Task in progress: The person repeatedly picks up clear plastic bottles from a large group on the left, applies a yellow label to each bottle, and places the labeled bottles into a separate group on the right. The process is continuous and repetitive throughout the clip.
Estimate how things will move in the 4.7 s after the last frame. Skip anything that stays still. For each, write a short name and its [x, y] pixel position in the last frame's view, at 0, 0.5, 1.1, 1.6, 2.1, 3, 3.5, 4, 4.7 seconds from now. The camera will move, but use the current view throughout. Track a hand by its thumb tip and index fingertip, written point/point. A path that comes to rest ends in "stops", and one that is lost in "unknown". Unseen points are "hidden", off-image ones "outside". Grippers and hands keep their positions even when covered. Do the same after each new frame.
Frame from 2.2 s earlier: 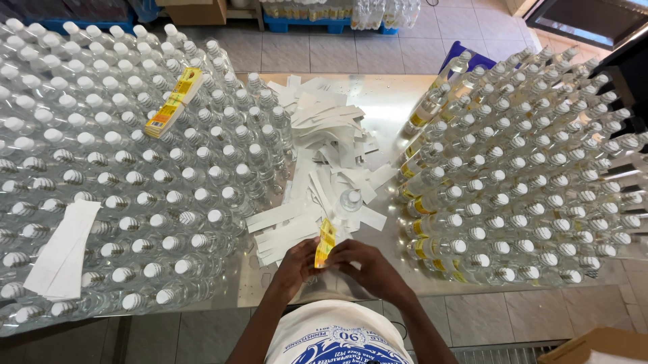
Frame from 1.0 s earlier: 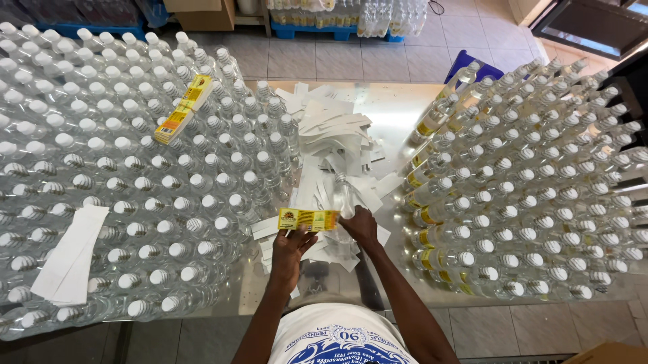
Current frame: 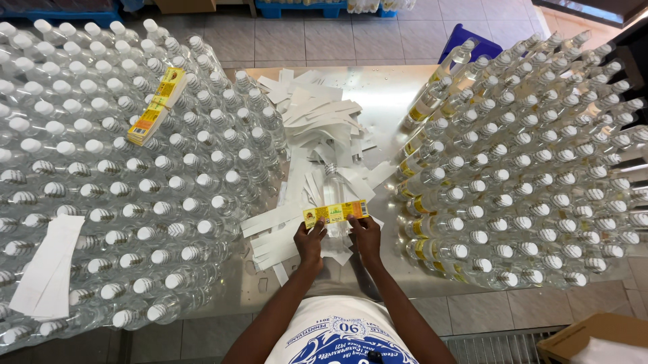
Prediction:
clear plastic bottle: [334, 198] [334, 198] [334, 198] [336, 197] [344, 171] [288, 224] [323, 279] [366, 252] [400, 213]
left hand: [325, 218]/[319, 219] [328, 218]/[324, 225] [328, 219]/[324, 227] [329, 220]/[324, 223] [325, 209]/[307, 198] [343, 238]/[319, 207] [357, 258]/[331, 220] [365, 264]/[353, 228] [292, 287]/[284, 251]
right hand: [345, 212]/[350, 217] [343, 216]/[348, 222] [344, 217]/[349, 222] [330, 222]/[357, 217] [344, 213]/[360, 195] [330, 252]/[381, 225] [338, 254]/[339, 226] [351, 261]/[357, 233] [385, 213]/[413, 211]

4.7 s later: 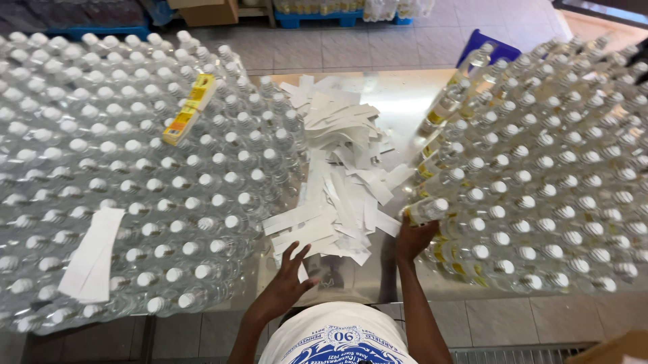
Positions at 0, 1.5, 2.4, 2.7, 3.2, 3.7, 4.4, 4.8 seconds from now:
clear plastic bottle: [264, 187] [265, 187] [336, 177] [341, 212] [341, 212] [347, 203] stops
white-backed label: hidden hidden hidden [67, 241] [59, 250] [285, 224] [344, 230] [349, 235]
left hand: [317, 280]/[309, 246] [81, 288]/[57, 282] [92, 268]/[65, 260] [75, 261]/[50, 271] [44, 267]/[38, 269] [270, 229]/[250, 213] [336, 231]/[334, 223] [341, 228]/[340, 221]
right hand: [406, 213]/[434, 212] [266, 196]/[266, 169] [328, 183]/[347, 172] [332, 197]/[352, 186] [327, 199]/[353, 181] [312, 241]/[308, 230] [348, 240]/[351, 219] [344, 240]/[347, 221]

